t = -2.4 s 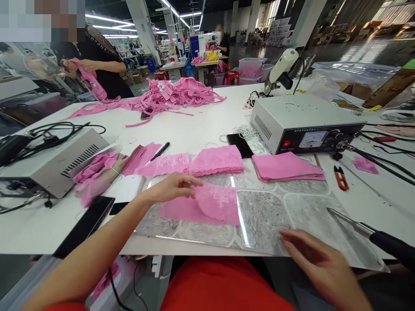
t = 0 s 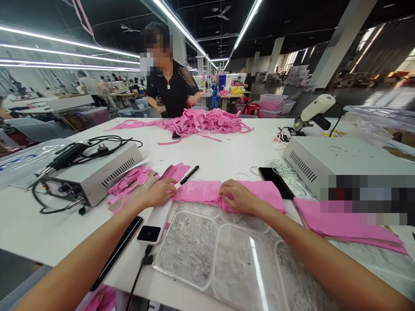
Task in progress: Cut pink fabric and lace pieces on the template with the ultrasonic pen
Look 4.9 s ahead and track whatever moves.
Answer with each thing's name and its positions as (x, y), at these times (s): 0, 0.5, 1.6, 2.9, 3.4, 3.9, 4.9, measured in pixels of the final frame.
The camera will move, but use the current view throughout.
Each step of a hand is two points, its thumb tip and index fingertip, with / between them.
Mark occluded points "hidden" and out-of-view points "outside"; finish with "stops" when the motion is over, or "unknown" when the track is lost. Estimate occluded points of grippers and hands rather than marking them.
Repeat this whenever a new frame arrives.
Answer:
thin pink lace piece: hidden (244, 193) (219, 247) (227, 248) stops
thin pink lace piece: hidden hidden hidden (254, 194) (249, 193) (290, 176) (355, 286)
left hand: (176, 192)/(175, 197) (229, 200)/(227, 203) (186, 240)/(182, 251) (238, 198)/(235, 194) (238, 189)/(241, 191) (278, 192)/(274, 194) (312, 222)/(308, 221)
right hand: (225, 196)/(221, 199) (263, 205)/(256, 203) (254, 264)/(242, 259) (242, 198)/(244, 203) (249, 184)/(246, 184) (305, 166)/(302, 166) (370, 239)/(365, 242)

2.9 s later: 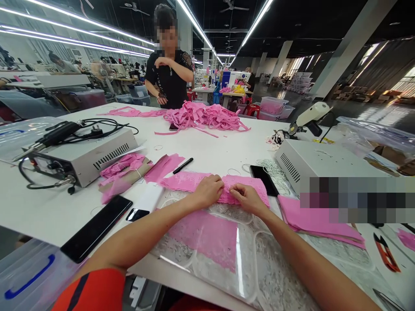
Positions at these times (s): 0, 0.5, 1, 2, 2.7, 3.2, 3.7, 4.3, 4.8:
thin pink lace piece: (241, 187) (237, 186) (276, 172) (316, 268) stops
plain pink fabric piece: hidden hidden hidden hidden hidden hidden hidden (325, 214) (304, 263)
left hand: (226, 190)/(224, 186) (228, 182)/(231, 184) (264, 187)/(260, 189) (290, 216)/(287, 215) (302, 214)/(297, 207) (303, 212)/(299, 206) unknown
right hand: (231, 190)/(232, 196) (238, 178)/(236, 177) (290, 164)/(288, 164) (336, 233)/(332, 235) (327, 227)/(319, 219) (316, 220)/(310, 214) (311, 218)/(305, 213) (345, 238)/(332, 229) (349, 299)/(330, 285)

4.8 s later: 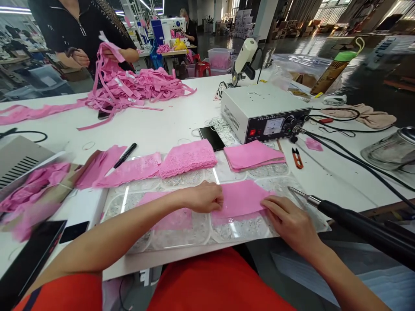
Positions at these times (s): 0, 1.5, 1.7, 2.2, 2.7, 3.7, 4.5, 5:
plain pink fabric piece: (241, 198) (242, 199) (245, 199) (223, 201) (174, 209) (170, 213) (154, 200) (154, 200)
plain pink fabric piece: hidden hidden hidden (266, 201) (266, 201) (266, 201) (240, 204) (238, 199)
left hand: (216, 206)/(216, 214) (222, 203)/(220, 210) (234, 203)/(238, 196) (207, 189)/(211, 192) (131, 214)/(142, 215) (115, 222)/(135, 218) (194, 210)/(215, 206) (219, 218)/(233, 208)
right hand: (270, 206)/(260, 203) (286, 202)/(278, 199) (283, 199)/(274, 196) (226, 204)/(226, 193) (198, 198)/(195, 200) (191, 213)/(186, 217) (281, 193)/(275, 194) (276, 195)/(276, 200)

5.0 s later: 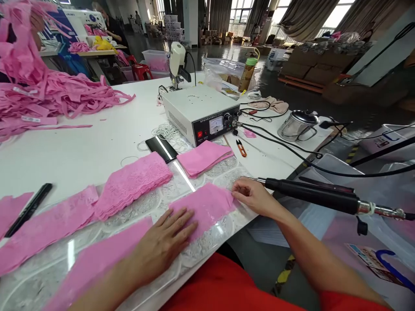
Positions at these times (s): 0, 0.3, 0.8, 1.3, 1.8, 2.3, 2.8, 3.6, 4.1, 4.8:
black ultrasonic pen: (314, 194) (314, 194) (314, 194) (313, 198) (340, 195) (339, 196) (335, 193) (305, 212) (262, 235) (240, 247)
left hand: (187, 242)/(199, 223) (187, 240)/(200, 223) (199, 228)/(210, 213) (219, 219)/(230, 205) (220, 220)/(231, 205) (221, 220)/(232, 205) (221, 220)/(233, 206) (192, 230)/(200, 218) unknown
right hand: (233, 193)/(234, 197) (232, 191)/(233, 193) (244, 192)/(241, 191) (278, 198)/(278, 188) (320, 183)/(311, 175) (309, 188)/(302, 187) (304, 186)/(298, 187) (309, 211)/(296, 197) (260, 234)/(249, 218) (227, 244)/(217, 231)

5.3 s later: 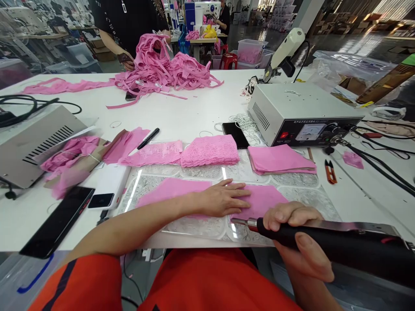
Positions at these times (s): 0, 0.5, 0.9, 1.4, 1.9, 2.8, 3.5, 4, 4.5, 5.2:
black ultrasonic pen: (340, 242) (311, 235) (286, 224) (279, 223) (278, 223) (273, 221) (269, 212) hidden hidden (163, 200)
left hand: (239, 213)/(249, 209) (198, 211)/(210, 208) (182, 219)/(196, 210) (178, 217)/(191, 209) (175, 217)/(188, 208) (179, 224)/(191, 211) (168, 211)/(181, 202) (152, 202)/(167, 198) (138, 206)/(160, 202) (141, 210)/(161, 206)
right hand: (299, 233)/(292, 225) (300, 233)/(290, 215) (264, 217)/(258, 203) (260, 218)/(253, 205) (259, 222)/(251, 208) (255, 218)/(248, 206) (240, 204)/(240, 194) unknown

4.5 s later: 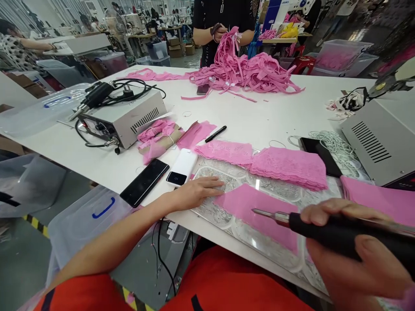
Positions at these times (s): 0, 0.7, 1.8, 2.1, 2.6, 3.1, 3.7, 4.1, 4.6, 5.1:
black ultrasonic pen: hidden (286, 206) (330, 193) (339, 186) (329, 183) (328, 186) (285, 188) (284, 188) (321, 184) (305, 187)
left hand: (203, 191)/(223, 196) (203, 196)/(223, 199) (205, 202)/(222, 201) (221, 209)/(231, 201) (218, 210)/(229, 203) (214, 214)/(225, 206) (210, 220)/(219, 211) (210, 222)/(220, 211) (210, 219)/(222, 207) (210, 219)/(222, 207)

